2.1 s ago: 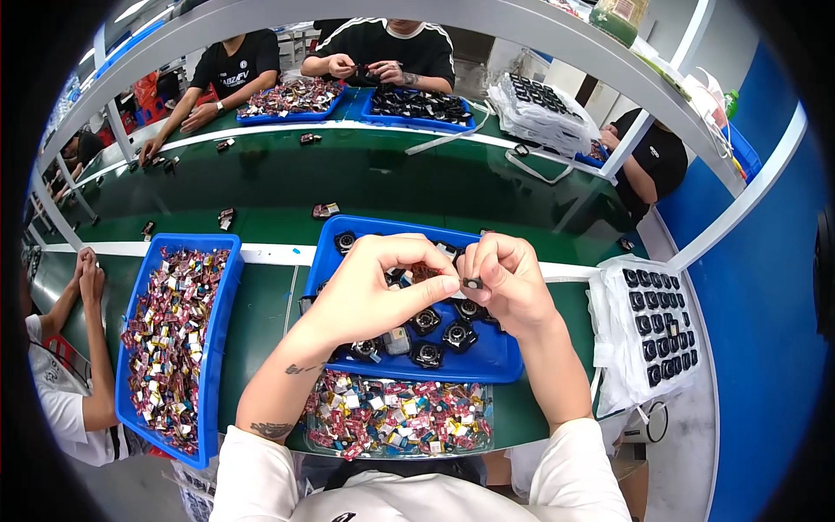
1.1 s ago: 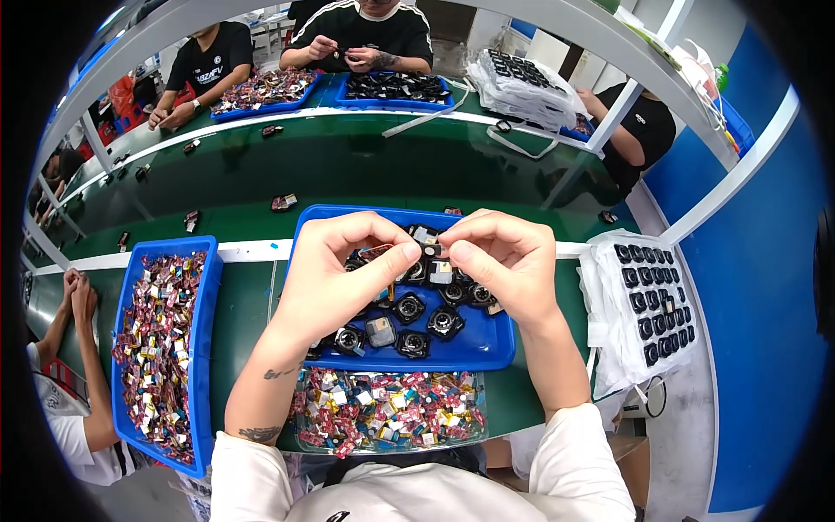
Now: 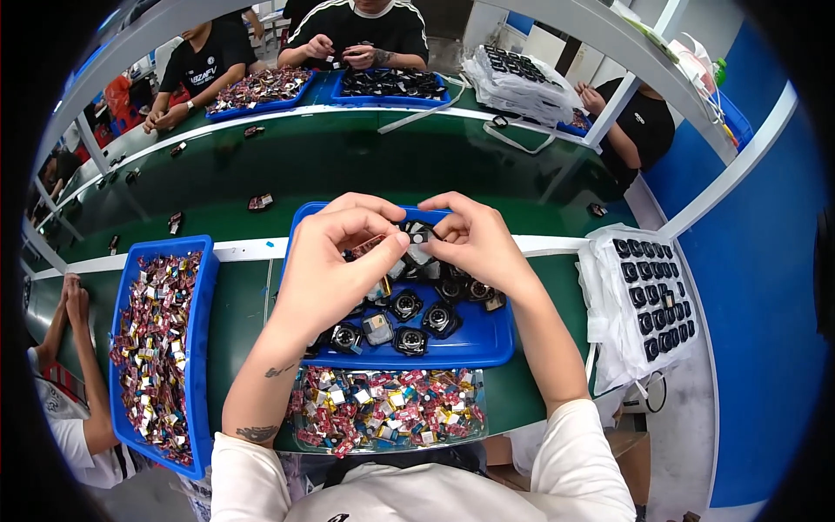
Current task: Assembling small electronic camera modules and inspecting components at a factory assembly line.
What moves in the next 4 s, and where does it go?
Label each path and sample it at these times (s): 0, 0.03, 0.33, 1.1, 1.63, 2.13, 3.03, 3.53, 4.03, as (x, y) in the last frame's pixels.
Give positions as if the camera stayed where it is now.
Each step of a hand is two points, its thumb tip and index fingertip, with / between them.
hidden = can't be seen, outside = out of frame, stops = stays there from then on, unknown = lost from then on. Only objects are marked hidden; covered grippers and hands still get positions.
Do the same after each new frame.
red circuit board with battery: (372, 245) (370, 247) (379, 247) (392, 242) (434, 232) (436, 236) (496, 207) (506, 210) (537, 218)
black plastic housing: (419, 240) (418, 240) (420, 239) (415, 232) (442, 225) (437, 233) (501, 202) hidden hidden
left hand: (401, 239)/(399, 241) (403, 239)/(401, 240) (401, 238)/(402, 240) (407, 237)/(406, 236) (415, 246)/(407, 241) (411, 243)/(409, 243) (373, 208)/(365, 187) (365, 180)/(368, 223) (328, 213)/(345, 229)
right hand: (429, 252)/(433, 238) (426, 248)/(426, 234) (417, 247)/(411, 222) (426, 237)/(424, 223) (444, 221)/(443, 208) (433, 236)/(433, 219) (505, 198)/(509, 200) (461, 195)/(454, 198) (381, 387)/(380, 376)

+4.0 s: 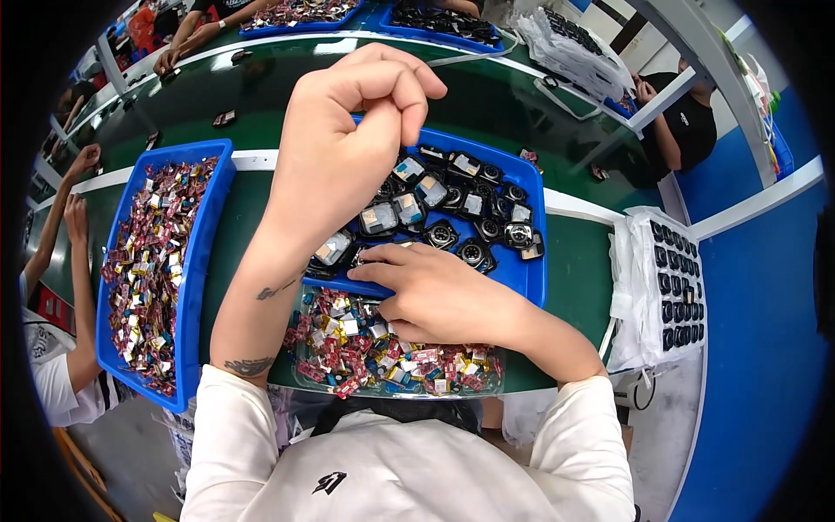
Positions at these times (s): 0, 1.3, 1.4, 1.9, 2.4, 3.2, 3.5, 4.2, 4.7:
red circuit board with battery: hidden (506, 170) (509, 163) (488, 156) (471, 166) (473, 162) (475, 163) (448, 142) (451, 148)
left hand: (393, 104)/(411, 125) (483, 174)/(474, 173) (486, 169)/(474, 174) (482, 167)/(470, 161) (472, 169)/(462, 162) (484, 165)/(474, 166) (486, 164)/(475, 167) (464, 140)/(462, 137) (470, 141)/(466, 142)
right hand: (399, 324)/(400, 311) (529, 164)/(530, 146) (535, 155)/(537, 141) (509, 165)/(507, 140) (500, 174)/(498, 151) (521, 170)/(516, 141) (520, 167)/(520, 145) (464, 224)/(460, 211) (445, 254)/(432, 249)

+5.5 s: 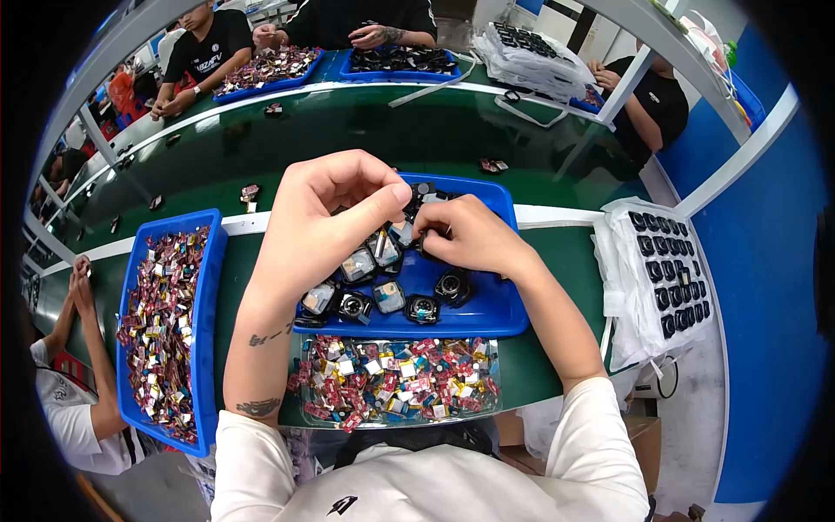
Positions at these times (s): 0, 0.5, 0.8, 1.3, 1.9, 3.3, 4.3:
red circuit board with battery: (388, 206) (402, 201) (402, 201) (398, 201) (421, 195) (432, 196) (440, 189)
black plastic housing: (437, 230) (448, 192) (433, 197) (426, 199) (442, 187) (433, 190) (435, 178)
left hand: (406, 191)/(401, 194) (412, 204)/(409, 205) (415, 202)/(412, 197) (409, 194)/(406, 193) (421, 204)/(422, 183) (429, 201)/(421, 190) (422, 205)/(418, 192)
right hand: (429, 240)/(421, 233) (441, 190)/(433, 161) (442, 192)/(437, 166) (430, 201)/(429, 174) (455, 181)/(462, 167) (445, 202)/(452, 183) (452, 191)/(457, 176)

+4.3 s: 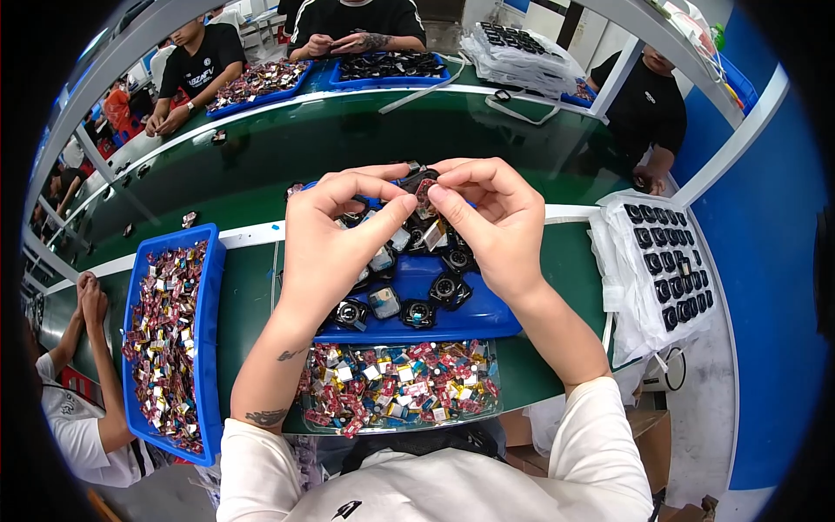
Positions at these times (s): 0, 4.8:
red circuit board with battery: (425, 193) (579, 179)
black plastic housing: (420, 183) (575, 179)
left hand: (408, 210)/(404, 197) (102, 282)/(138, 305)
right hand: (437, 195)/(441, 180) (411, 254)/(429, 251)

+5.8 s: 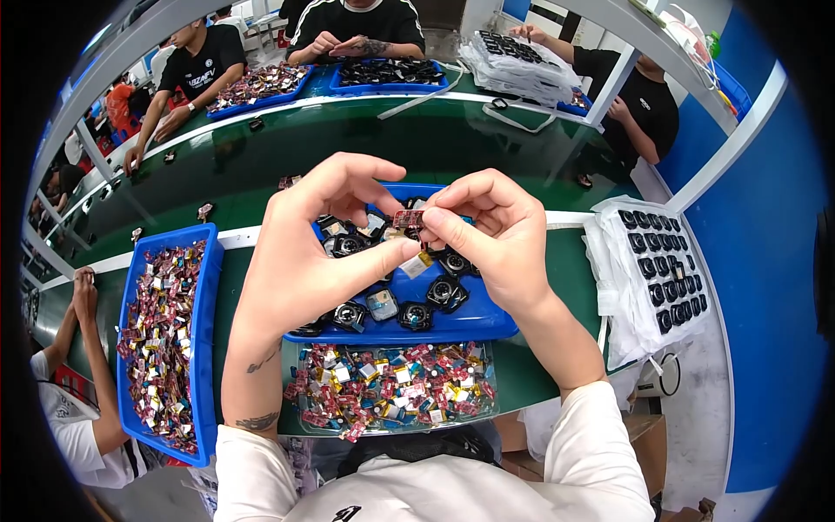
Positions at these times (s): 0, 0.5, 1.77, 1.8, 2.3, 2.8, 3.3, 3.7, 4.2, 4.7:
red circuit board with battery: (410, 219) (389, 221) (304, 224) (303, 224) (339, 225) (377, 236) (374, 235) (375, 235) (410, 212) (420, 219)
black plastic housing: hidden hidden (416, 242) (416, 242) (418, 213) (421, 230) (415, 229) (414, 228) (428, 212) (431, 214)
left hand: (400, 222)/(394, 209) (402, 241)/(399, 223) (378, 204)/(375, 206) (377, 204)/(374, 206) (384, 207)/(383, 207) (398, 220)/(398, 216) (393, 217)/(392, 212) (401, 216)/(400, 211) (406, 216)/(402, 205) (422, 222)/(412, 221)
right hand: (435, 217)/(438, 199) (431, 224)/(427, 206) (431, 255)/(420, 234) (431, 254)/(421, 233) (427, 195)/(418, 189) (410, 230)/(395, 198) (410, 227)/(395, 196) (420, 220)/(402, 189) (445, 195)/(430, 172) (438, 211)/(433, 189)

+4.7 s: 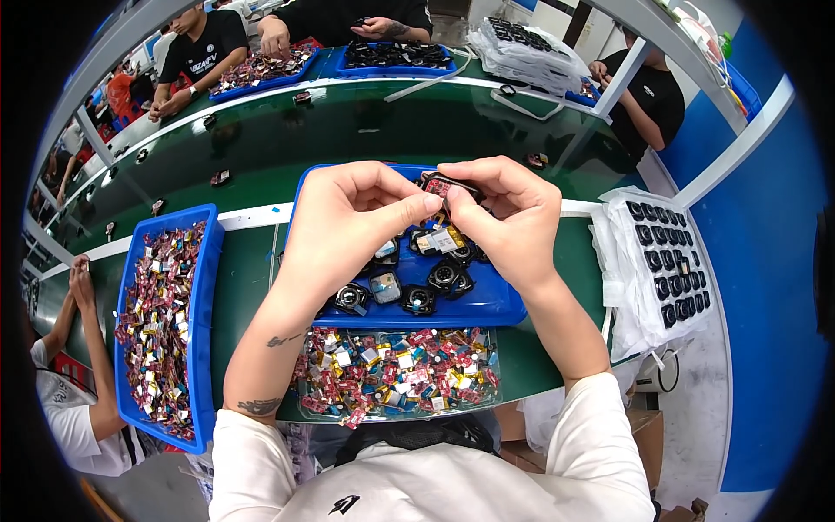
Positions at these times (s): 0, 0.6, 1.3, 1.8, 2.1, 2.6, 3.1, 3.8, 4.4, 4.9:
red circuit board with battery: (438, 191) (432, 170) (488, 233) (512, 117) (515, 132) (520, 165) (526, 209) stops
black plastic housing: (450, 187) (435, 169) (485, 246) (524, 121) (525, 136) (525, 168) (524, 211) stops
red circuit board with battery: hidden hidden hidden hidden hidden hidden hidden (365, 340) (371, 333) (392, 222)
left hand: (431, 202)/(420, 201) (424, 191)/(416, 193) (426, 233)/(421, 228) (372, 155)/(370, 108) (384, 153)/(379, 99) (375, 138)/(377, 117) (394, 147)/(372, 182) (334, 170)/(345, 186) (344, 173)/(367, 187) (374, 206)/(395, 200)
right hand: (448, 192)/(443, 169) (447, 183)/(444, 157) (453, 253)/(442, 248) (526, 124)/(518, 124) (573, 174)/(594, 172) (575, 169)/(589, 171) (384, 358)/(369, 340) (382, 340)/(373, 330) (379, 336)/(370, 321) (407, 219)/(403, 212)

